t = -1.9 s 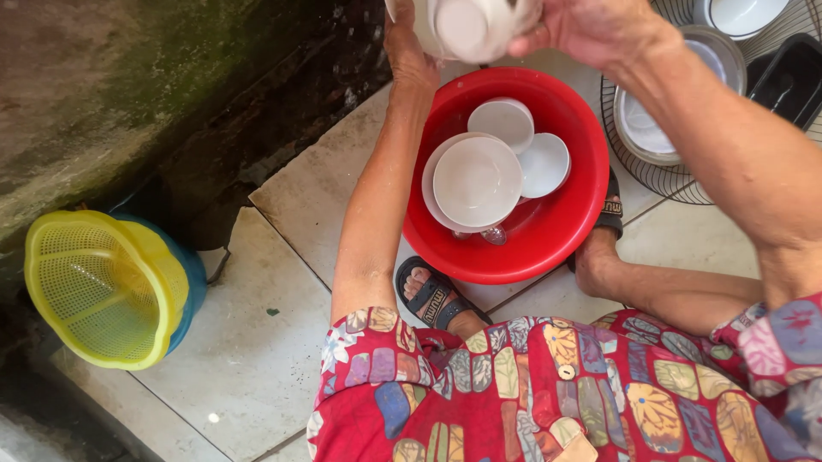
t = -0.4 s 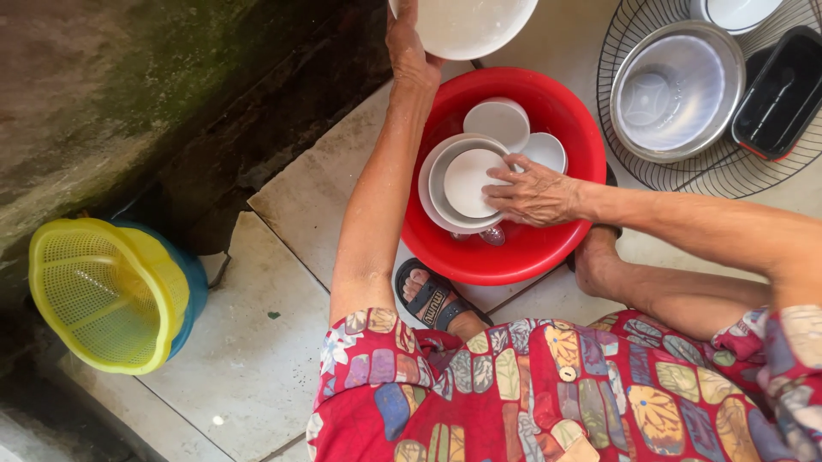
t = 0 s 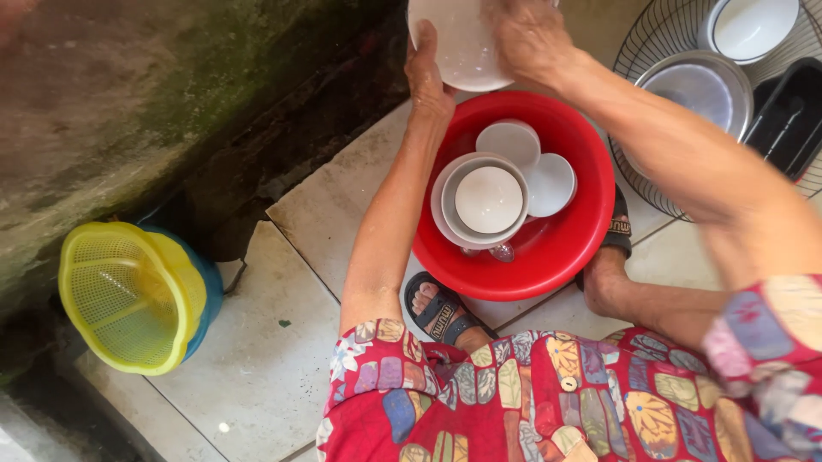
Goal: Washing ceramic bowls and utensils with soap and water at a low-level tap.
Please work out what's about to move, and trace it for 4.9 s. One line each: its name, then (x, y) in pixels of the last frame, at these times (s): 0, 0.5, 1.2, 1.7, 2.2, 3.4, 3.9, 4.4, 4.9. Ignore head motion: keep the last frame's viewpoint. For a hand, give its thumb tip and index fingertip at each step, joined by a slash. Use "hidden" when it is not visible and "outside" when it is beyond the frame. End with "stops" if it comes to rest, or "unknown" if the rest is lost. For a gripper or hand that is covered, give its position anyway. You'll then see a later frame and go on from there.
large white ceramic bowl: (470, 33) (486, 11) (474, 14) (484, 38) (476, 22) (451, 43) (469, 34) (463, 46) (499, 35)
left hand: (421, 27)/(429, 22) (421, 25)/(437, 19) (391, 12)/outside outside (433, 36)/(417, 15) (391, 8)/(406, 30) (393, 15)/(406, 20) outside/(484, 6) (433, 20)/outside
right hand: (500, 35)/(485, 14) (446, 49)/(439, 18) (487, 69)/(484, 60) (478, 24)/(464, 25) outside outside outside (476, 20)/(464, 22) (556, 19)/(534, 6)

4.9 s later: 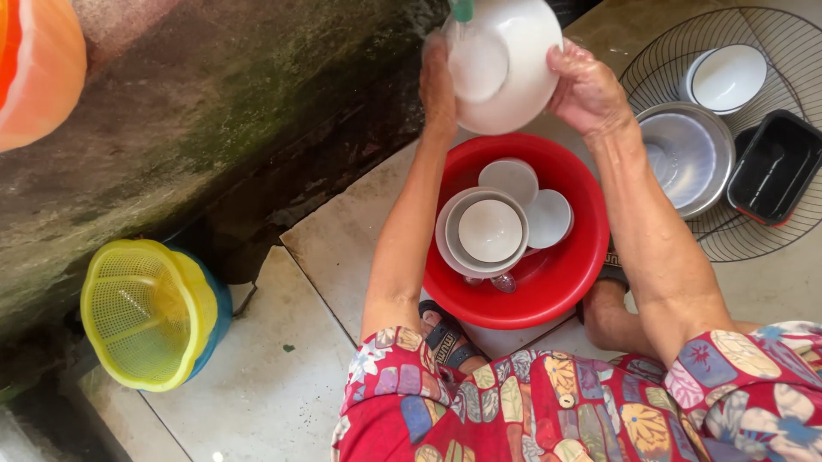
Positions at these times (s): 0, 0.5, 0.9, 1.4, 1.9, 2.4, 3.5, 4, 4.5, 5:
large white ceramic bowl: (498, 64) (487, 73) (489, 69) (522, 56) (510, 38) (489, 52) (486, 48) (577, 66) (749, 99) (709, 205)
left hand: (438, 48)/(435, 29) (479, 48)/outside (460, 71)/(459, 25) (440, 51)/(460, 46) (435, 46)/(454, 43) (439, 61)/(445, 61) (444, 68)/(436, 63) (451, 78)/(454, 68) outside (481, 25)/(495, 16)
right hand: (550, 52)/(530, 39) (488, 37)/(478, 41) (499, 14)/(483, 17) (455, 75)/(457, 36) (455, 74)/(452, 58) (513, 79)/(511, 65) (511, 80)/(512, 63) unknown

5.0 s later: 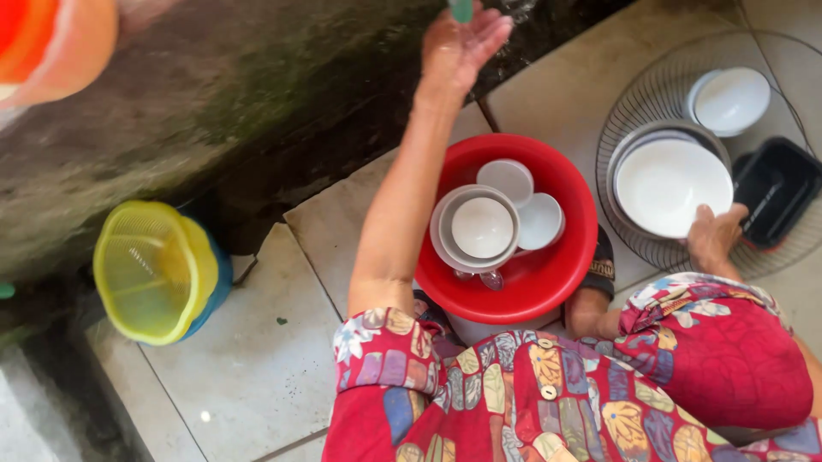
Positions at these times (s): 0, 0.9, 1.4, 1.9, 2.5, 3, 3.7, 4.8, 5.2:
large white ceramic bowl: (672, 187) (630, 128) stops
small red plastic basin: hidden hidden hidden (616, 42) (454, 61) (447, 78) (447, 80) (461, 71) (463, 74)
white bowl with dark pattern: hidden hidden hidden (637, 26) (446, 29) (441, 45) (431, 48) hidden (436, 47)
bunch of chopsticks: hidden hidden hidden (663, 110) (472, 93) (476, 98) (467, 98) (488, 72) (493, 76)
all-metal ladle: hidden hidden hidden (718, 103) (504, 91) (510, 91) (509, 75) (544, 44) (539, 49)
black-handled ladle: hidden hidden hidden (697, 84) (501, 72) (479, 80) hidden hidden hidden
left hand: (460, 13)/(474, 6) (464, 5)/outside outside outside (403, 107)/(399, 90) (409, 127)/(402, 103) (410, 128)/(395, 104) (423, 122)/(415, 108) (423, 126)/(418, 110)

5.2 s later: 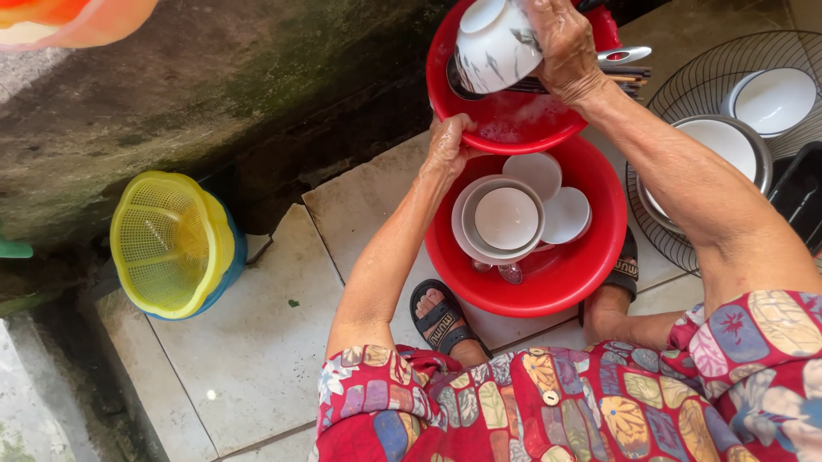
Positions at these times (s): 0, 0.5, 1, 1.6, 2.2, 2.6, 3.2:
white bowl with dark pattern: (497, 45) (517, 45) (541, 40) (516, 22) (518, 34) (491, 35) (491, 50)
bunch of chopsticks: (552, 81) (558, 78) (543, 88) (549, 90) (548, 99) (537, 99) (534, 103)
all-metal ladle: (609, 58) (608, 53) (611, 62) (596, 72) (619, 83) (630, 78) (624, 74)
right hand: (503, 46)/outside (515, 7)/outside (521, 6)/outside (503, 19)/(491, 15) (517, 32)/(491, 14) (524, 43)/(532, 18) (525, 58)/(511, 27)

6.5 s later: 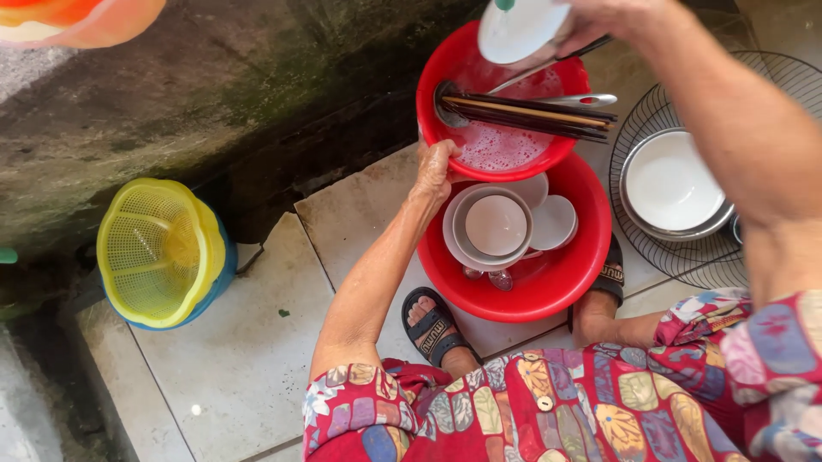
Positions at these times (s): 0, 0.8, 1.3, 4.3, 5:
small red plastic basin: (502, 100) (495, 111) (480, 119) (491, 93) (467, 96)
white bowl with dark pattern: (523, 28) (499, 74) hidden (716, 100) (716, 100)
bunch of chopsticks: (527, 115) (521, 120) (465, 99) (479, 55) (421, 83)
all-metal ladle: (552, 100) hidden hidden (513, 93) (482, 94)
left hand: (452, 152)/(449, 129) (452, 156)/(450, 140) (454, 148)/(443, 121) (450, 149)/(442, 130) (440, 163)/(441, 152)
right hand: (563, 29)/(553, 17) (511, 67)/(514, 78) unknown

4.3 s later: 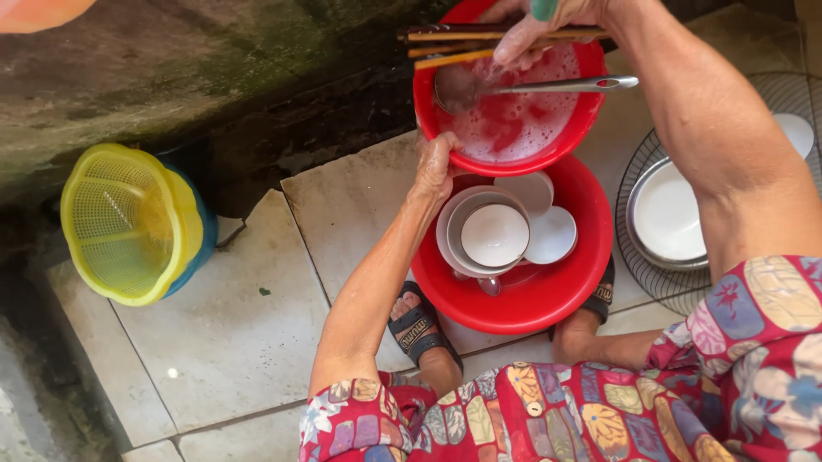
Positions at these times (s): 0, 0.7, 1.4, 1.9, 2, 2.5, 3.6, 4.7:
small red plastic basin: (509, 85) (481, 84) (503, 81) (513, 79) (509, 81) (500, 85) (524, 74) (521, 93)
bunch of chopsticks: (501, 42) (430, 70) (538, 44) (545, 47) (522, 45) (428, 88) (566, 38) (580, 105)
all-metal ladle: (533, 87) (498, 83) (501, 87) (511, 87) (515, 87) (551, 80) (539, 79) (477, 83)
left hand: (455, 142)/(449, 118) (443, 155)/(444, 142) (460, 148)/(455, 124) (468, 148)/(455, 111) (465, 150)/(450, 110) (454, 151)/(448, 128) (472, 141)/(461, 104) (475, 130)/(465, 95)
right hand: (496, 62)/(477, 34) (436, 81)/(425, 87) (569, 72)/(553, 49) (539, 24)/(533, 14) (508, 21)/(509, 23) (401, 71)/(393, 64) (596, 65)/(597, 65) (658, 105)/(661, 105)

